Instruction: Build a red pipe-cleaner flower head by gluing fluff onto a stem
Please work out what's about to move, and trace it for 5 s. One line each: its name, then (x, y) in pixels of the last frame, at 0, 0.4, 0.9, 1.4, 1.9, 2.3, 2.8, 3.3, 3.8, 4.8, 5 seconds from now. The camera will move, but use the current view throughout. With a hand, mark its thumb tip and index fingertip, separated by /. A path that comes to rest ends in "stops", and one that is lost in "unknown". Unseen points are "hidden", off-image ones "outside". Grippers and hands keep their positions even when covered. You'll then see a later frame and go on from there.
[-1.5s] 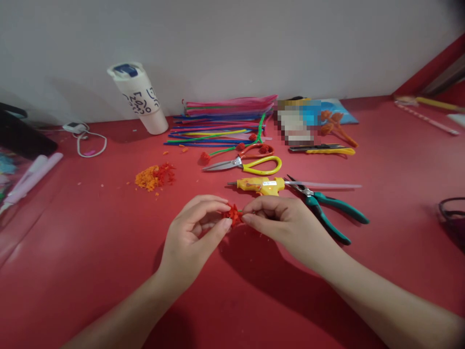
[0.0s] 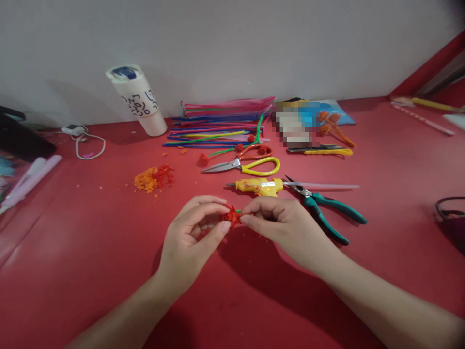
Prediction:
red pipe-cleaner flower with green stem: (232, 216) (232, 216) (232, 216) (232, 216) (238, 221) (238, 221) (238, 221) (238, 222) (240, 226) (210, 206) (211, 209)
left hand: (226, 222)/(231, 217) (227, 221)/(232, 216) (225, 221)/(230, 215) (226, 221)/(231, 216) (226, 232)/(239, 223) (227, 232)/(239, 223) (225, 229)/(237, 221) (224, 231)/(236, 222) (228, 237)/(242, 228) (201, 204)/(206, 199) (204, 206)/(209, 201)
right hand: (242, 217)/(242, 227) (243, 217)/(244, 227) (242, 216)/(242, 223) (243, 217)/(242, 226) (245, 213)/(249, 224) (249, 216)/(249, 226) (247, 215)/(247, 225) (249, 207)/(252, 220) (257, 203)/(264, 214) (272, 186)/(273, 162) (268, 189)/(268, 162)

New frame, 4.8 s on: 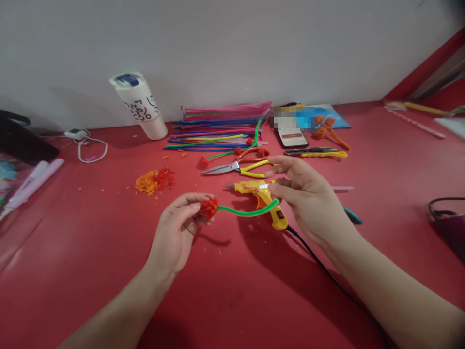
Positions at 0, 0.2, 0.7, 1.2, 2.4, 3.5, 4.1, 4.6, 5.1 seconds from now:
red pipe-cleaner flower with green stem: (209, 207) (211, 210) (223, 218) (225, 221) (213, 209) (227, 231) (215, 212) stops
yellow hot glue gun: (260, 191) (260, 191) (260, 191) (260, 191) (259, 173) hidden (301, 204) (293, 227) (287, 229)
left hand: (201, 205)/(206, 201) (203, 207)/(209, 203) (213, 213)/(220, 213) (219, 210)/(223, 214) (208, 204)/(216, 202) (228, 239)/(233, 218) (214, 208)/(217, 205) (211, 206)/(216, 207) (212, 206)/(215, 208)
right hand: (269, 187)/(270, 165) (265, 190)/(265, 165) (249, 212)/(251, 220) (242, 237)/(244, 244) (268, 184)/(270, 187) unknown

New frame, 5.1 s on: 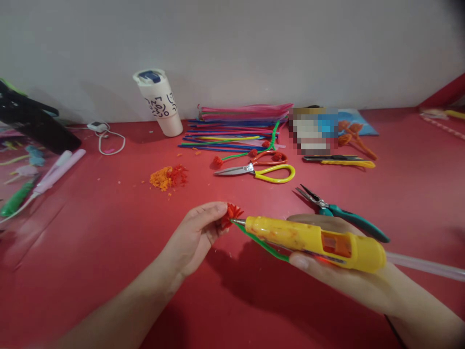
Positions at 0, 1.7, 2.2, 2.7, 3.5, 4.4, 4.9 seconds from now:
red pipe-cleaner flower with green stem: (232, 215) (229, 215) (224, 208) (211, 200) (214, 200) (244, 241) (243, 244)
yellow hot glue gun: (315, 242) (308, 242) (319, 227) (285, 195) stops
small red pipe-cleaner petal: hidden hidden hidden (267, 240) hidden (259, 233) (256, 250)
left hand: (229, 208)/(231, 210) (228, 206)/(227, 215) (226, 205)/(221, 207) (209, 191)/(206, 199) (212, 194)/(210, 201) (245, 233)/(246, 234) (253, 230)/(246, 240)
right hand: (285, 257)/(277, 241) (278, 255)/(273, 253) (288, 237)/(289, 238) (278, 206)/(300, 219) (274, 232)/(266, 234) (267, 228)/(260, 230) (272, 245)/(270, 255)

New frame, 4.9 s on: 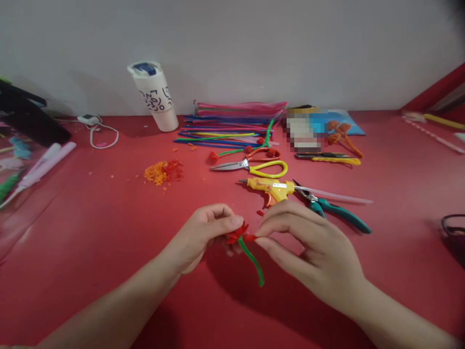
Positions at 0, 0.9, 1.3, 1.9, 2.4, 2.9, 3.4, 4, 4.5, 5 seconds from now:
red pipe-cleaner flower with green stem: (237, 233) (238, 240) (233, 223) (247, 231) (241, 219) stops
left hand: (246, 219)/(239, 229) (252, 225)/(240, 234) (239, 211)/(229, 215) (247, 242)/(260, 224) (241, 227)/(244, 216) (244, 228)/(242, 218) (242, 227)/(245, 215) (240, 229)/(247, 219) (237, 224)/(242, 213) (239, 227)/(245, 217)
right hand: (264, 232)/(262, 242) (252, 236)/(248, 242) (246, 234)/(244, 236) (253, 231)/(251, 235) (261, 223)/(260, 229) (253, 227)/(256, 231) stops

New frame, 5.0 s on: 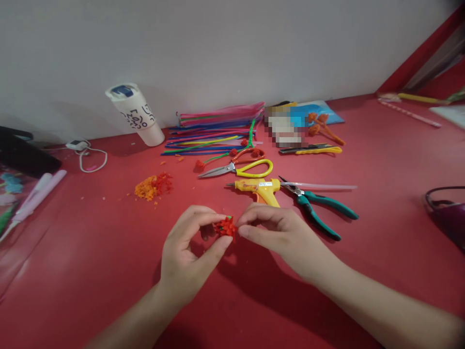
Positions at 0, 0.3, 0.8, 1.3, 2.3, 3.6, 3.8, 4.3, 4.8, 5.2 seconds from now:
red pipe-cleaner flower with green stem: (226, 228) (226, 228) (226, 227) (226, 228) (227, 227) (219, 221) (212, 215) (223, 225) (234, 220) (246, 195)
left hand: (224, 234)/(227, 223) (225, 233)/(227, 223) (225, 234)/(227, 224) (225, 234)/(227, 224) (225, 234)/(227, 224) (216, 227)/(219, 216) (207, 219)/(206, 207) (221, 227)/(221, 214) (236, 236)/(233, 224) (218, 216)/(210, 234)
right hand: (238, 229)/(239, 235) (238, 228)/(240, 234) (238, 228)/(240, 234) (237, 228)/(239, 234) (237, 229)/(241, 235) (246, 213)/(249, 225) (260, 196)/(261, 204) (233, 232)/(232, 239) (236, 226)/(237, 232) (251, 207)/(254, 213)

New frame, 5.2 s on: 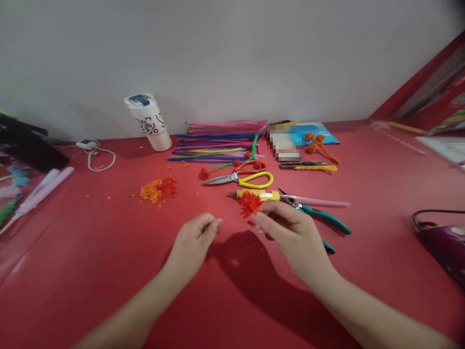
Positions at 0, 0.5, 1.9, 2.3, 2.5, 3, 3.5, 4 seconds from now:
red pipe-cleaner flower with green stem: (250, 204) (229, 213) (223, 237) (218, 232) (217, 220) (214, 216) (208, 204) (209, 206)
yellow hot glue gun: (265, 196) (265, 196) (262, 197) (269, 180) (297, 191) (307, 220) (269, 244) (260, 243)
left hand: (221, 221)/(213, 238) (236, 229)/(237, 230) (215, 241)/(222, 236) (217, 234)/(223, 235) (216, 227)/(220, 227) (209, 224)/(211, 226) (212, 215)/(206, 225) (214, 217)/(210, 226)
right hand: (254, 214)/(256, 220) (235, 229)/(251, 225) (266, 206)/(273, 208) (269, 192)/(269, 193) (273, 208)/(268, 205) (279, 232)/(268, 233) (256, 246)/(262, 260) (250, 243)/(260, 259)

